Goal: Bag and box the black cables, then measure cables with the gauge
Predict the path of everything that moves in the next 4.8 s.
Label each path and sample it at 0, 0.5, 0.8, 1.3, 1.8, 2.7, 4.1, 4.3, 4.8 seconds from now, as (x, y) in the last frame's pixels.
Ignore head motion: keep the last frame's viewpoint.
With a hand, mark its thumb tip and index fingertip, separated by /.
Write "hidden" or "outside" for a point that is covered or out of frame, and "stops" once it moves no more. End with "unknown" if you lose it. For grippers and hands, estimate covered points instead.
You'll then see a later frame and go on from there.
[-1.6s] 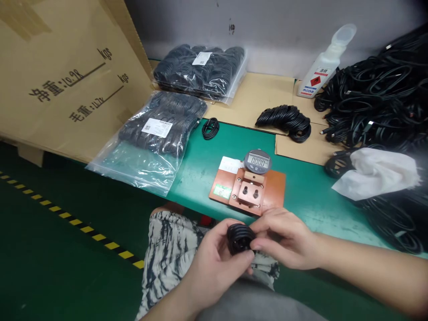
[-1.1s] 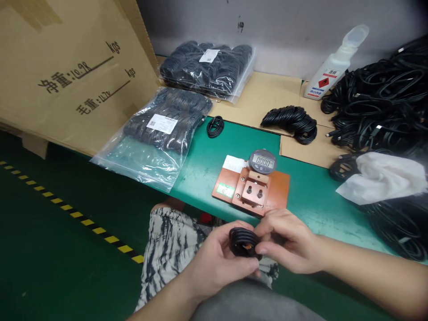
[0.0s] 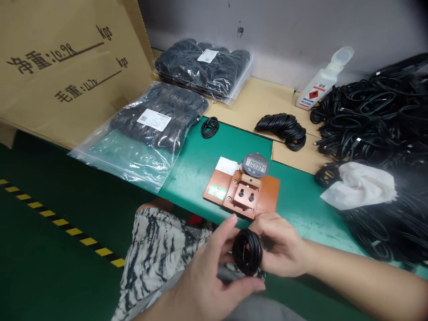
coiled black cable: (247, 251) (245, 256) (242, 248) (236, 238) (248, 257) (238, 238) (235, 228) stops
left hand: (252, 282)/(237, 223) (254, 277)/(254, 231) (257, 269)/(242, 220) (249, 259)/(238, 217) (246, 271)/(261, 252) (239, 248)/(240, 222) (238, 245)/(230, 208) (240, 244)/(231, 208) (242, 242)/(233, 206)
right hand: (249, 245)/(261, 251) (251, 242)/(261, 250) (253, 240)/(254, 243) (254, 236)/(249, 236) (250, 244)/(264, 247) (248, 228)/(239, 222) (248, 220)/(240, 211) stops

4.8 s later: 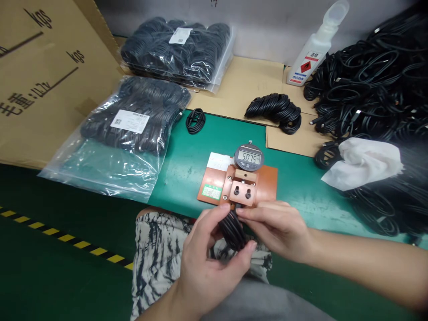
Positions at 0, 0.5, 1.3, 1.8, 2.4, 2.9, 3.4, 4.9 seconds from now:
coiled black cable: (233, 231) (232, 230) (233, 229) (233, 228) (237, 241) (241, 242) (214, 234) (194, 116)
left hand: (243, 245)/(227, 210) (244, 243)/(227, 208) (244, 243)/(227, 208) (243, 243)/(226, 208) (250, 265)/(230, 217) (255, 272)/(231, 209) (203, 230)/(219, 208) (208, 181)/(217, 191)
right hand: (247, 218)/(237, 215) (246, 218)/(237, 216) (246, 219)/(237, 217) (246, 218)/(237, 216) (250, 230)/(242, 229) (254, 239)/(256, 240) (253, 234)/(256, 238) (253, 240)/(256, 244)

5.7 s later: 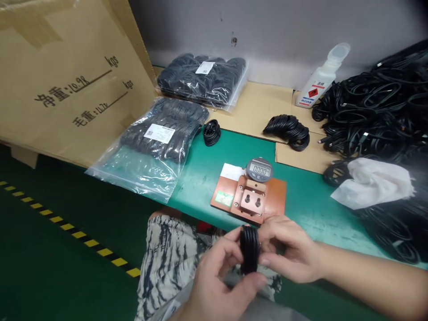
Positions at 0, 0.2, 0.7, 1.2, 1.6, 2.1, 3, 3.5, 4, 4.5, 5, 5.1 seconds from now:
coiled black cable: (249, 249) (242, 247) (238, 246) (239, 248) (239, 247) (236, 229) (238, 225) (239, 222) (239, 222) (239, 222) (239, 224) (240, 229)
left hand: (259, 278)/(243, 263) (242, 256)/(241, 233) (243, 248)/(246, 237) (247, 244)/(244, 257) (245, 254)/(249, 251) (239, 233)/(246, 237) (241, 229)/(249, 231) (244, 223)/(250, 230) (244, 221)/(248, 231) (246, 221)/(249, 231) (245, 224)/(248, 233) (244, 227)/(249, 234)
right hand: (259, 261)/(259, 251) (257, 251)/(256, 242) (254, 251)/(254, 247) (259, 256)/(247, 255) (260, 247)/(240, 239) (257, 230)/(240, 220) (258, 228)/(241, 212) (258, 228)/(241, 211) (257, 228)/(241, 211) (258, 228)/(242, 211) (259, 230)/(240, 214) (262, 234)/(244, 221)

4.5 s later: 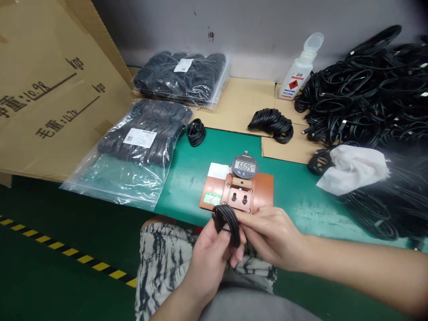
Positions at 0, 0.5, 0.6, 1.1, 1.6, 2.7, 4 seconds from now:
coiled black cable: (227, 224) (227, 226) (228, 231) (232, 242) (234, 249) (241, 246) (229, 237)
left hand: (232, 222)/(237, 231) (232, 226)/(237, 233) (231, 229)/(237, 235) (236, 246)/(238, 229) (248, 253)/(247, 250) (254, 268)/(241, 259) (239, 245)/(227, 223)
right hand: (247, 227)/(227, 212) (248, 229)/(226, 216) (251, 233)/(229, 222) (249, 255)/(239, 231) (246, 248)/(243, 244) (254, 266)/(247, 255) (249, 240)/(233, 225)

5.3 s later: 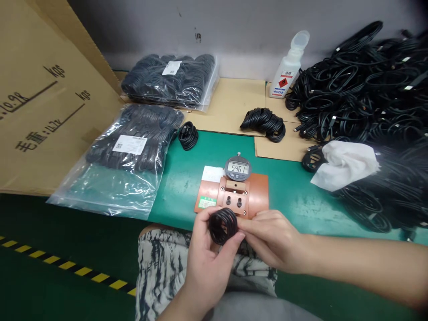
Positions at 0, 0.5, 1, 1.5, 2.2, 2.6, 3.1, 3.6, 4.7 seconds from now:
coiled black cable: (223, 226) (223, 226) (223, 226) (227, 241) (222, 236) (185, 125) (184, 125) hidden (185, 129)
left hand: (237, 230)/(221, 213) (236, 232)/(219, 212) (235, 231)/(219, 212) (243, 247)/(220, 226) (232, 240)/(213, 205) (189, 121)/(182, 120) (190, 127)/(182, 124) (225, 122)/(219, 109) (201, 221)/(201, 212)
right hand: (246, 231)/(229, 227) (246, 233)/(231, 232) (247, 234)/(232, 235) (251, 245)/(235, 238) (252, 241)/(245, 247) (249, 245)/(240, 250) (248, 247)/(239, 253) (250, 249)/(240, 254) (246, 247)/(236, 250)

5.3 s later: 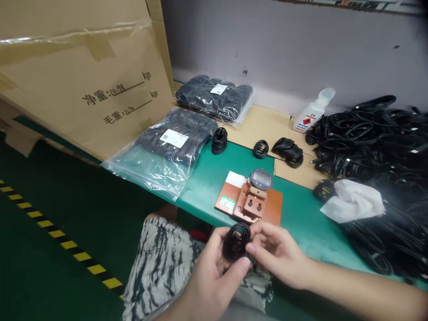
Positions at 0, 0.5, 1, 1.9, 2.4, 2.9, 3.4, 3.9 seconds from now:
coiled black cable: (237, 243) (245, 245) (243, 249) (244, 251) (244, 246) (243, 235) (245, 233) (244, 226)
left hand: (247, 255)/(246, 238) (261, 259)/(254, 249) (253, 259)/(255, 249) (255, 273)/(255, 259) (252, 286)/(252, 252) (257, 264)/(246, 251) (250, 257)/(251, 247) (255, 252)/(249, 240)
right hand: (246, 244)/(249, 245) (257, 249)/(261, 253) (256, 249)/(259, 251) (254, 247)/(250, 252) (261, 240)/(250, 230) (258, 243)/(249, 229) (259, 232)/(250, 222) (257, 227)/(252, 219)

